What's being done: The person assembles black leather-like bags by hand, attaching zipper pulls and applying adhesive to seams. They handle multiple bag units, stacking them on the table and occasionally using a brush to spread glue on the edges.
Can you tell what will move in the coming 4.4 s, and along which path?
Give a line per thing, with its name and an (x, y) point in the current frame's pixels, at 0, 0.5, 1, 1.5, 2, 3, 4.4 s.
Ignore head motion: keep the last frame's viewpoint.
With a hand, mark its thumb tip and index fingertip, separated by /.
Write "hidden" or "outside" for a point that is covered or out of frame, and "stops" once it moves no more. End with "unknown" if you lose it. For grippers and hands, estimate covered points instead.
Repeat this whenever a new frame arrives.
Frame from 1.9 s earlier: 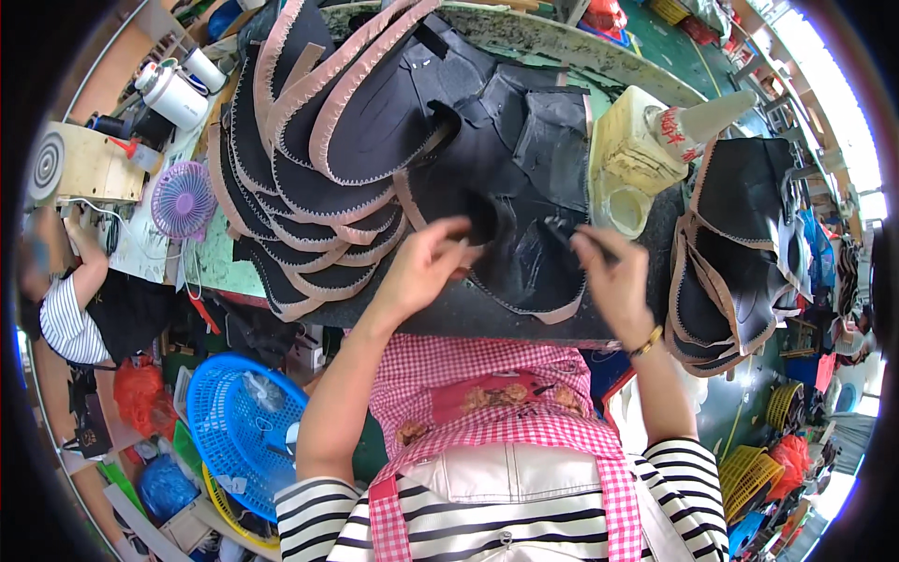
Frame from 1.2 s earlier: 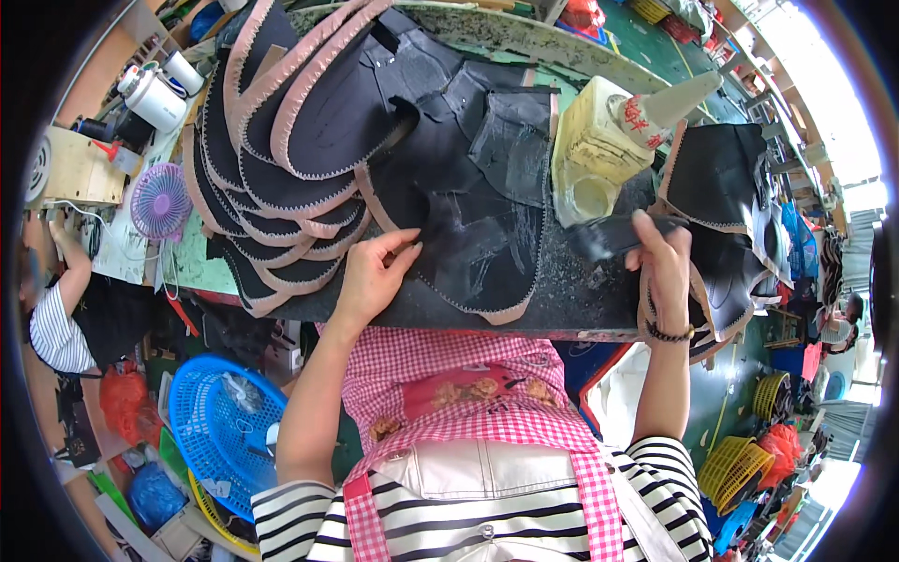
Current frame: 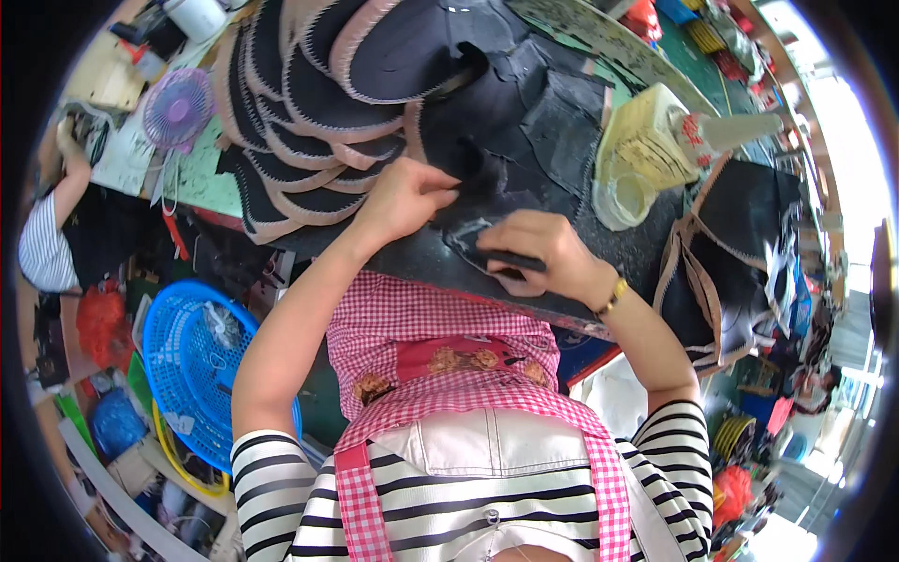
black glue brush: (503, 257) (738, 229) (637, 231) (665, 209) (646, 249) (540, 167) (541, 220)
black leather piece with pink trim: (520, 185) (633, 46) outside outside stops
black leather piece with pink trim: (461, 119) (461, 119) (461, 119) (522, 103) (510, 194) (491, 213) (504, 175)
left hand: (447, 197)/(450, 182) outside outside (487, 166)/(495, 104) (454, 216)/(444, 144) (490, 172)/(490, 133) (464, 186)/(468, 145)
right hand: (507, 258)/(496, 236) (772, 253)/(762, 238) (676, 220)/(673, 209) (672, 204)/(669, 202) (656, 224)/(648, 235) (545, 176)/(546, 161) (542, 225)/(541, 221)

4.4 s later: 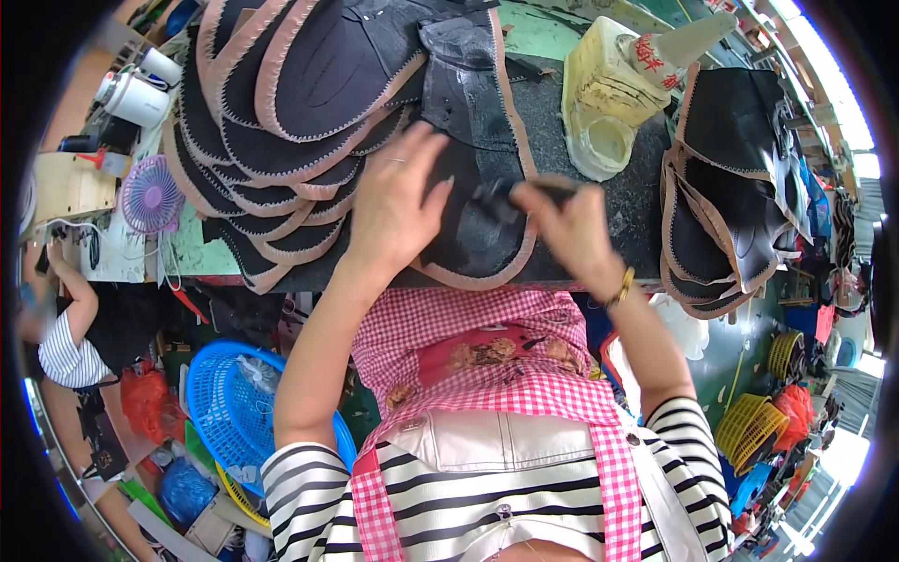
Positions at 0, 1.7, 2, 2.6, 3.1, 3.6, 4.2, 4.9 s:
black glue brush: (523, 195) (640, 149) (520, 202) (633, 149) (504, 221) (702, 174) (659, 192) (616, 145)
black leather piece with pink trim: (471, 162) (468, 168) (472, 163) (469, 162) (464, 168) outside (224, 18) (249, 15)
black leather piece with pink trim: (340, 67) (340, 67) (340, 67) (340, 67) (340, 67) (340, 67) (340, 67) (434, 140)
left hand: (437, 182)/(428, 141) (405, 214)/(409, 207) (407, 219)/(404, 200) (396, 210)/(400, 200) (398, 208)/(397, 181) outside (216, 32)/(209, 32) (377, 262)/(296, 182)
right hand: (524, 200)/(524, 195) (591, 164)/(592, 168) (559, 173)/(559, 184) (636, 143)/(637, 142) (493, 216)/(505, 215) (743, 169)/(716, 177) (683, 174)/(658, 188) (616, 134)/(620, 132)

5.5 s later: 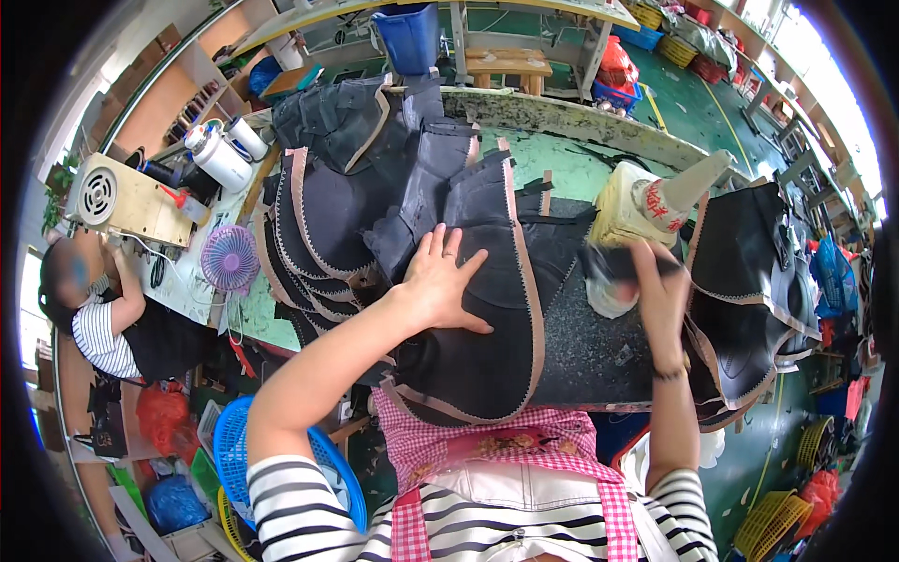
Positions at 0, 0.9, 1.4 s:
black glue brush: (622, 263) (647, 306) (558, 310)
left hand: (483, 330)/(479, 249) (484, 279)/(472, 212) (474, 408)/(474, 354)
right hand: (630, 240)/(615, 247) (623, 305)/(621, 311) (572, 279)/(569, 298)

